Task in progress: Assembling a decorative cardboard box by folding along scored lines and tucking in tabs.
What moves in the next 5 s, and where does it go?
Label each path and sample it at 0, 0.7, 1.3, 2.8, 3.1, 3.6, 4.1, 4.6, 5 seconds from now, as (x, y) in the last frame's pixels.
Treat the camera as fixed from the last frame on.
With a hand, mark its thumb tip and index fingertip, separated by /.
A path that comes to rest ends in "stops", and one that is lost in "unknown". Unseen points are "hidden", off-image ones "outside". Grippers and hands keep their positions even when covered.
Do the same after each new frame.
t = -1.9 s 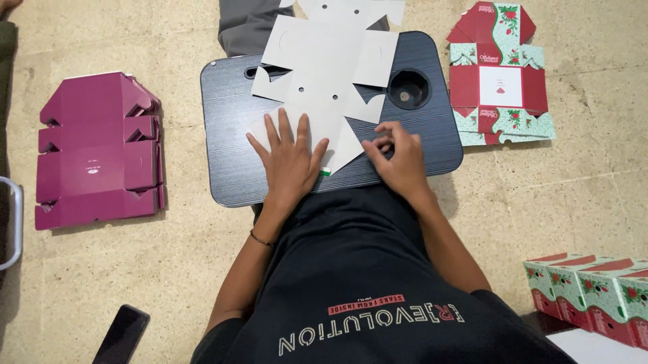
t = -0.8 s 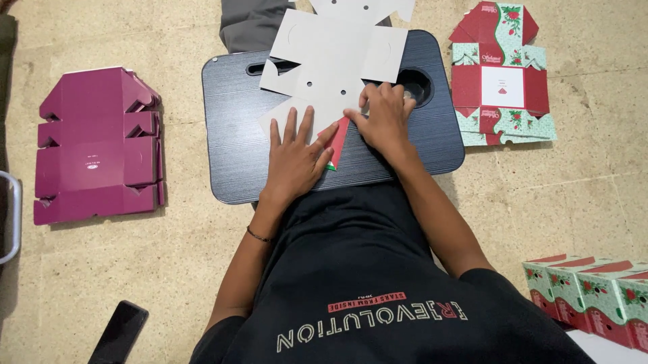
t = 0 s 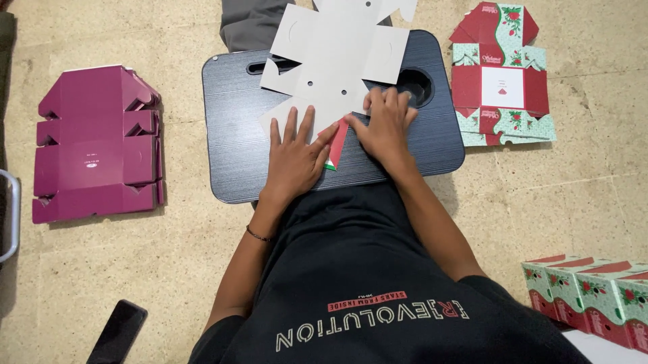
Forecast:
red and mint floral cardboard box blank with white inside: (336, 57) (337, 56) (337, 56) (337, 57) (339, 62) (348, 71) stops
left hand: (328, 146)/(338, 122) (328, 147)/(338, 123) (329, 147)/(338, 124) (338, 166)/(335, 129) (333, 172)/(333, 132) (328, 155)/(329, 119) (332, 145)/(334, 120) stops
right hand: (347, 119)/(368, 110) (342, 141)/(361, 128) (338, 150)/(358, 137) (377, 114)/(403, 96) (379, 111)/(405, 90) (344, 144)/(339, 126) (346, 117)/(354, 109) (342, 130)/(354, 116) (359, 103)/(374, 95)

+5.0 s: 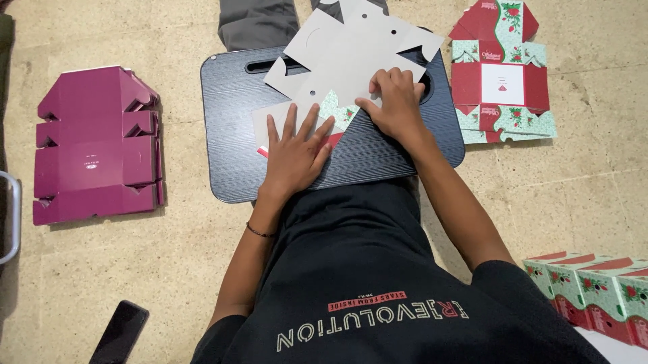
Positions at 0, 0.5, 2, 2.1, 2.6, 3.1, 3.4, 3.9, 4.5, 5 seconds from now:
red and mint floral cardboard box blank with white inside: (346, 69) (346, 69) (345, 68) (345, 68) (342, 82) (333, 86) stops
left hand: (331, 145)/(332, 120) (331, 145)/(333, 120) (331, 146)/(332, 120) (331, 147)/(332, 121) (314, 178)/(319, 141) (315, 166)/(333, 124) (346, 153)/(343, 119) stops
right hand: (357, 102)/(372, 94) (346, 119)/(362, 107) (360, 103)/(380, 91) (371, 96)/(399, 81) (385, 107)/(403, 87) (357, 127)/(356, 111) (346, 124)/(356, 108) (384, 86)/(402, 80) (370, 105)/(390, 88) (348, 126)/(367, 106)

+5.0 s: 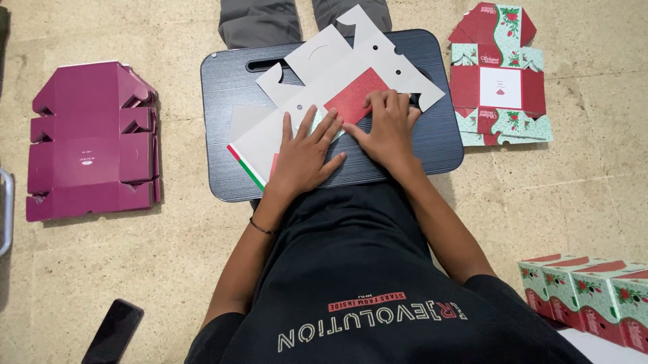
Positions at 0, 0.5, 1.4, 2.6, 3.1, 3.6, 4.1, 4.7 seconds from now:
red and mint floral cardboard box blank with white inside: (333, 88) (333, 89) (332, 89) (316, 97) (317, 100) (303, 107) (294, 110) (294, 110)
left hand: (345, 153)/(342, 119) (346, 154)/(341, 118) (345, 153)/(341, 120) (318, 157)/(321, 134) (325, 136)/(312, 135) (342, 101)/(362, 70) (355, 116)/(356, 87) (355, 116)/(355, 87)
right hand: (349, 127)/(368, 107) (382, 94)/(404, 84) (373, 106)/(394, 98) (415, 144)/(427, 139) (388, 107)/(387, 82) (376, 98)/(365, 91) (378, 78)/(392, 77) (364, 92)/(379, 86)

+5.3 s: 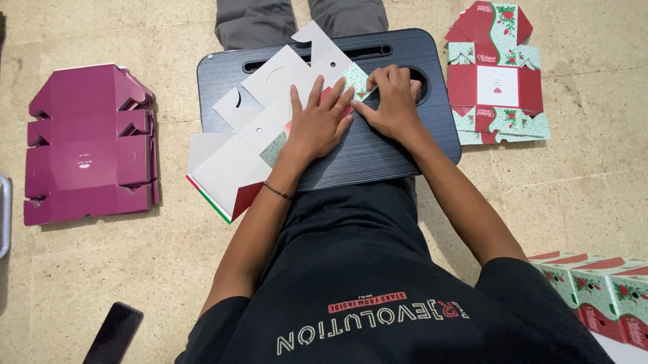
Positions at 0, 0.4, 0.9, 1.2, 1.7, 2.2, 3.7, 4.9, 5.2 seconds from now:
red and mint floral cardboard box blank with white inside: (291, 111) (290, 111) (290, 110) (289, 111) (288, 109) (293, 113) (306, 99) (313, 98) (314, 97)
left hand: (352, 116)/(353, 87) (352, 116)/(352, 87) (351, 117)/(353, 88) (351, 117)/(352, 88) (353, 122)/(355, 92) (355, 146)/(330, 155) (344, 159)/(341, 119) (348, 159)/(325, 110) (348, 160)/(326, 111)
right hand: (354, 99)/(371, 90) (362, 92)/(379, 83) (374, 80)/(390, 77) (355, 98)/(372, 90) (352, 106)/(371, 89) (370, 96)/(375, 84) (345, 125)/(366, 114) (356, 143)/(377, 135) (354, 141)/(377, 137)

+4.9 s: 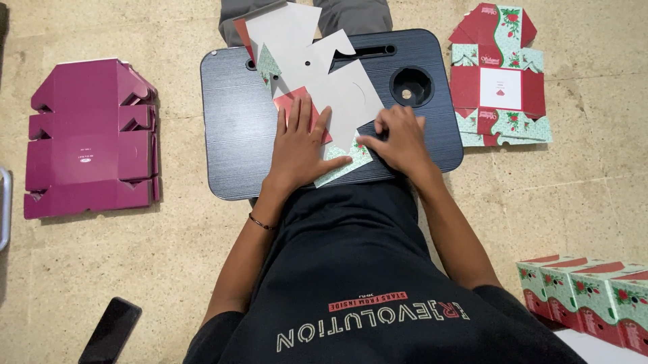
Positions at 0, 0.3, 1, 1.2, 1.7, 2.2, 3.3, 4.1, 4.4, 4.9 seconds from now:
left hand: (351, 158)/(329, 109) (351, 159)/(330, 110) (351, 161)/(332, 111) (350, 162)/(332, 111) (350, 164)/(334, 112) (349, 170)/(317, 91) (348, 170)/(334, 115) stops
right hand: (359, 142)/(380, 134) (357, 140)/(380, 137) (359, 152)/(382, 144) (362, 158)/(384, 148) (363, 161)/(386, 133) (342, 159)/(342, 126) (341, 119)/(366, 108) (337, 90)/(363, 92) (350, 127)/(375, 118) (338, 96)/(370, 104)

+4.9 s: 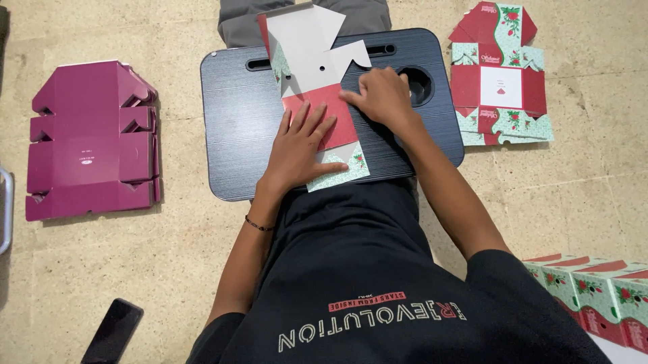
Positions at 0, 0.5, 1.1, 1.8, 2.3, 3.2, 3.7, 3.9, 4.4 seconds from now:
red and mint floral cardboard box blank with white inside: (316, 103) (318, 103) (306, 103) (304, 110) (303, 127) stops
left hand: (348, 170)/(335, 117) (349, 171)/(336, 119) (282, 172)/(298, 125) (289, 152)/(286, 128) (314, 140)/(309, 89) (325, 135)/(334, 113) stops
right hand: (339, 97)/(370, 104) (340, 93)/(368, 98) (373, 106)/(394, 105) (329, 128)/(331, 97) (330, 175)/(331, 136) (342, 131)/(355, 128) (355, 120)/(369, 119) (344, 132)/(362, 126) (352, 122)/(367, 118)

